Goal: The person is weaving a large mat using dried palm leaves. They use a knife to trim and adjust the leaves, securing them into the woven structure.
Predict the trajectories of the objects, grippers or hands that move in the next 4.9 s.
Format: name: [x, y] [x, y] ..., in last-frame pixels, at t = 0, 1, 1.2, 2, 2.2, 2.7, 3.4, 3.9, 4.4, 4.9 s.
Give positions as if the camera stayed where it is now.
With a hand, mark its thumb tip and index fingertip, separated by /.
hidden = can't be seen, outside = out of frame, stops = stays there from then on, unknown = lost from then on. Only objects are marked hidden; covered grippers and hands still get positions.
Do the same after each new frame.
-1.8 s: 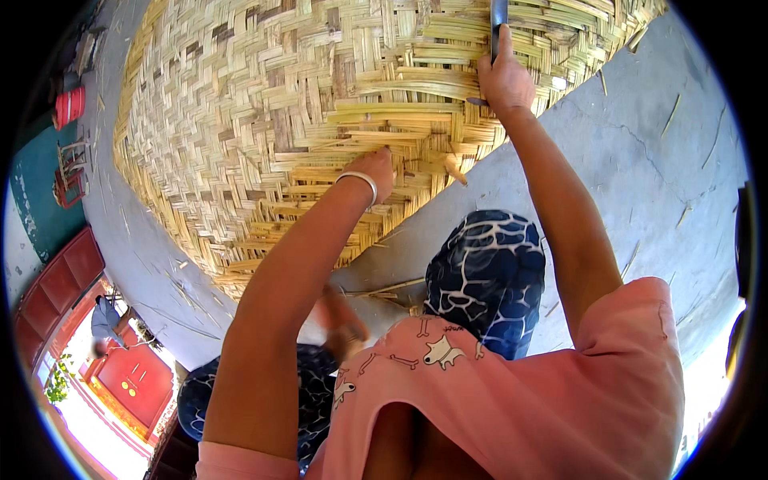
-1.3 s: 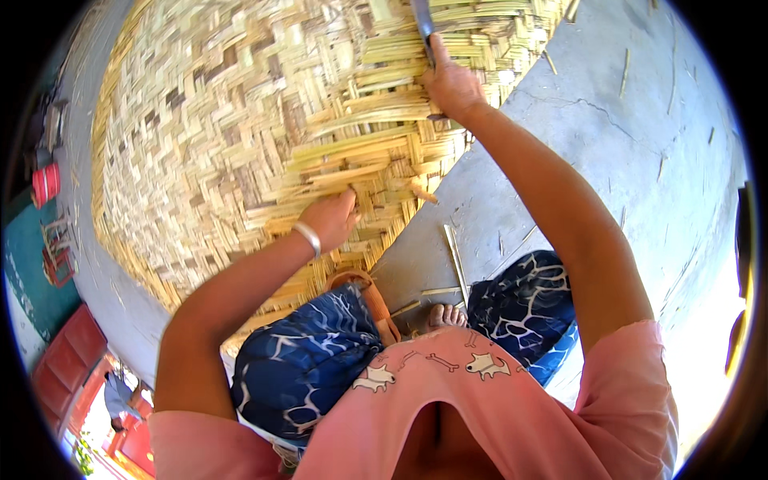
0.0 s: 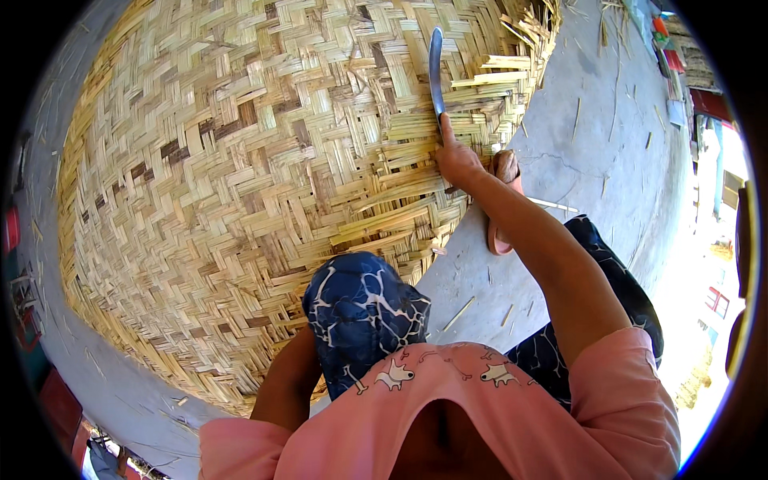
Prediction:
long curved metal knife: [438, 98] [402, 132] [343, 220] [326, 245] [322, 241] [319, 257] [315, 335] [313, 341] [314, 354] [315, 357]
left hand: [375, 295]/[370, 288] [388, 264]/[381, 267] [385, 266]/[379, 267] [379, 255]/[375, 254] [375, 283]/[367, 277] [309, 371]/[299, 390] [304, 384]/[297, 402] [293, 385]/[286, 394] [251, 379]/[248, 378] [260, 381]/[267, 386]
right hand: [437, 150]/[448, 121] [415, 163]/[395, 125] [399, 226]/[352, 207] [382, 237]/[342, 233] [382, 231]/[340, 228] [375, 257]/[331, 248] [356, 318]/[325, 329] [356, 324]/[323, 332] [359, 345]/[327, 342] [358, 349]/[328, 347]

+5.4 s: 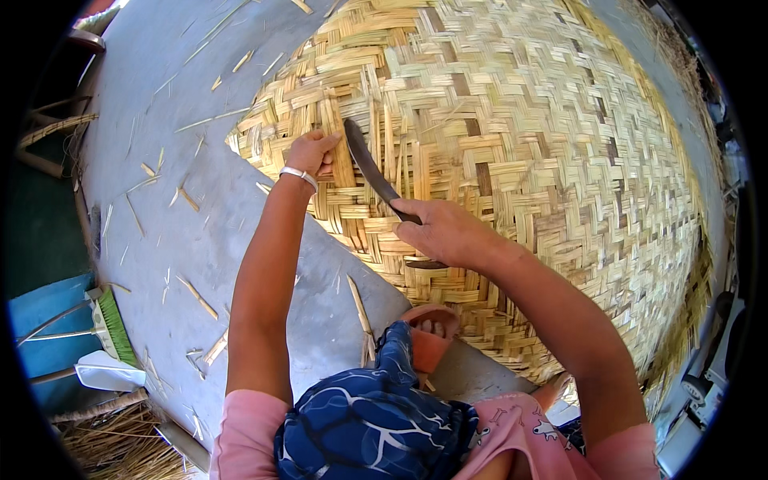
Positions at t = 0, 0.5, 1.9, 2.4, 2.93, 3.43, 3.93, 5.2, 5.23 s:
long curved metal knife: [388, 192] [375, 185] [372, 171] [413, 258] [444, 240] [418, 222] [397, 214] [393, 191] [396, 200]
left hand: [339, 133]/[337, 139] [336, 114]/[334, 134] [344, 146]/[324, 149] [345, 151]/[323, 155] [367, 159]/[366, 159] [357, 165]/[357, 169] [346, 157]/[347, 165] [368, 155]/[341, 160] [367, 155]/[339, 161]
right hand: [401, 227]/[400, 205] [378, 215]/[383, 193] [375, 205]/[377, 189] [441, 315]/[438, 280] [456, 309]/[459, 258] [437, 295]/[433, 241] [413, 249]/[412, 231] [397, 231]/[401, 206] [398, 234]/[402, 208]

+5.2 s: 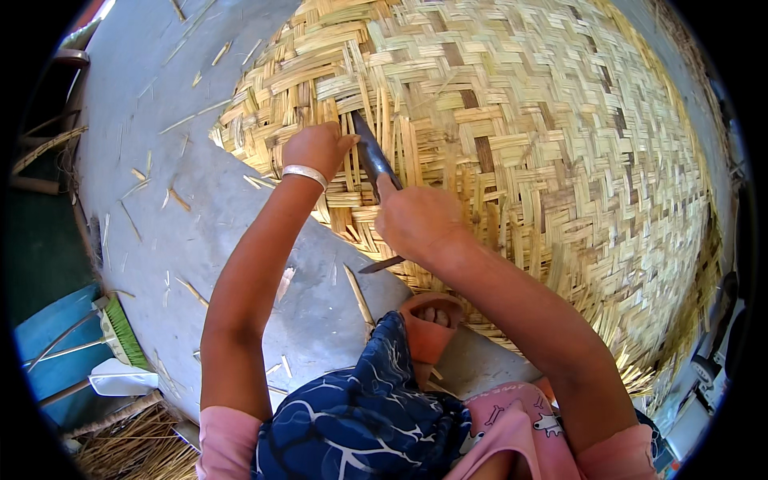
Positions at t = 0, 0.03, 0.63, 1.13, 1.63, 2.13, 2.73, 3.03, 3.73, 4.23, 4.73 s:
long curved metal knife: [380, 174] [384, 184] [441, 218] [411, 212] [410, 210] [387, 185] [389, 182] [389, 183] [389, 182] [396, 205] [396, 205]
left hand: [353, 138]/[325, 146] [352, 138]/[323, 147] [363, 140]/[368, 141] [350, 150]/[340, 157] [352, 141]/[347, 159] [362, 134]/[352, 157] [355, 132]/[353, 147] [364, 133]/[358, 146] [365, 122]/[360, 141] [335, 119]/[348, 138] [342, 129]/[348, 149]
right hand: [388, 218]/[392, 190] [389, 221]/[392, 192] [480, 295]/[456, 240] [426, 260]/[424, 231] [424, 258]/[424, 227] [390, 214]/[395, 189] [395, 214]/[396, 182] [396, 216]/[396, 183] [395, 218]/[394, 182] [376, 164]/[390, 160] [354, 133]/[362, 151]

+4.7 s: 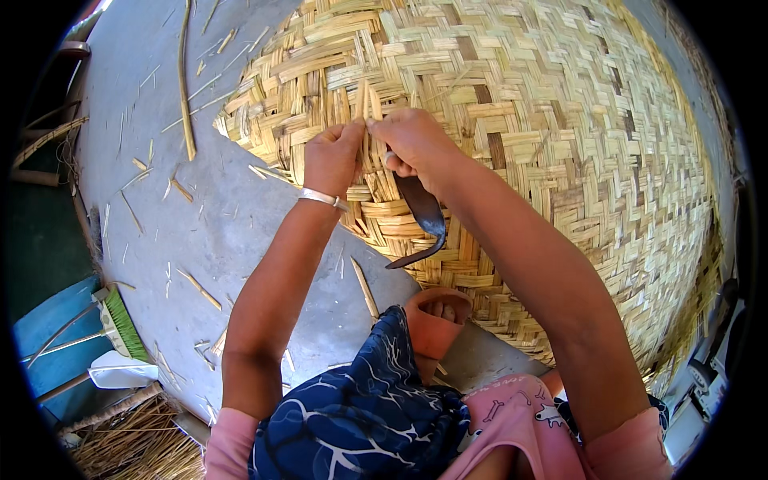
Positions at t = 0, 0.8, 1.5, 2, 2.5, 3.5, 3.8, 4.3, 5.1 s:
long curved metal knife: [414, 194] [414, 194] [411, 171] [471, 236] [525, 234] [455, 227] [444, 218] [430, 186] [524, 246]
left hand: [359, 117]/[364, 138] [368, 122]/[366, 147] [380, 138]/[361, 148] [381, 139]/[357, 144] [414, 152]/[418, 154] [387, 141]/[387, 159] [389, 148]/[382, 166] [393, 142]/[389, 155] [383, 143]/[375, 148]
right hand: [371, 122]/[378, 141] [378, 130]/[384, 144] [418, 196]/[420, 178] [500, 285]/[497, 259] [530, 288]/[518, 228] [469, 275]/[467, 248] [445, 257]/[448, 240] [430, 210]/[429, 186] [547, 305]/[537, 262]

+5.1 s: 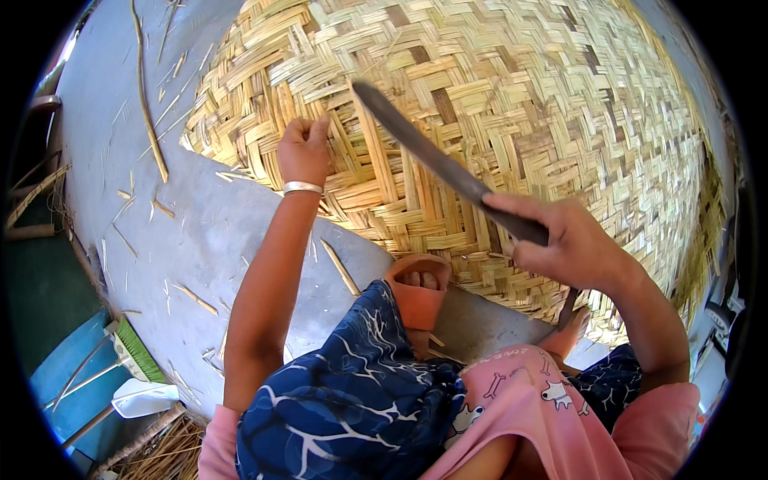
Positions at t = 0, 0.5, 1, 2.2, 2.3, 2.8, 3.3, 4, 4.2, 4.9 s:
long curved metal knife: [468, 186] [432, 195] [409, 182] [477, 214] [485, 202] [442, 241] [444, 209] [417, 180] [420, 178] [493, 214]
left hand: [333, 123]/[328, 129] [364, 159]/[359, 171] [361, 134]/[360, 155] [369, 147]/[358, 148] [393, 153]/[387, 145] [395, 175]/[388, 185] [392, 158]/[388, 175] [393, 149]/[390, 166] [405, 173]/[379, 186] [424, 169]/[424, 162]
right hand: [517, 252]/[500, 208] [466, 248]/[455, 213] [428, 228]/[424, 195] [529, 281]/[505, 232] [527, 276]/[507, 226] [492, 303]/[470, 259] [468, 255]/[461, 216] [430, 218]/[424, 180] [433, 217]/[426, 182] [530, 282]/[512, 231]

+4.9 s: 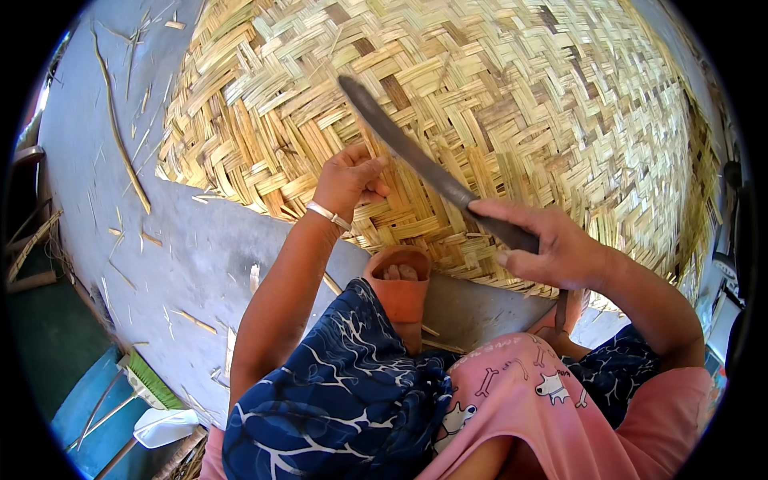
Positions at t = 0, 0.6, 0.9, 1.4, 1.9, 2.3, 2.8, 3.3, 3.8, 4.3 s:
long curved metal knife: [454, 192] [439, 212] [412, 192] [403, 187] [487, 229] [488, 204] [464, 233] [445, 209] [424, 193] [522, 236]
left hand: [382, 160]/[383, 152] [363, 164]/[359, 180] [367, 151]/[363, 173] [366, 149]/[367, 173] [381, 170]/[351, 179] [406, 168]/[406, 166] [399, 185]/[393, 196] [385, 163]/[389, 179] [398, 160]/[390, 179] [386, 168]/[371, 180]
right hand: [505, 259]/[477, 207] [479, 259]/[458, 218] [432, 236]/[423, 196] [425, 227]/[412, 188] [531, 279]/[508, 241] [534, 276]/[508, 216] [509, 295]/[490, 251] [468, 259]/[457, 219] [444, 231]/[434, 194] [569, 283]/[546, 244]

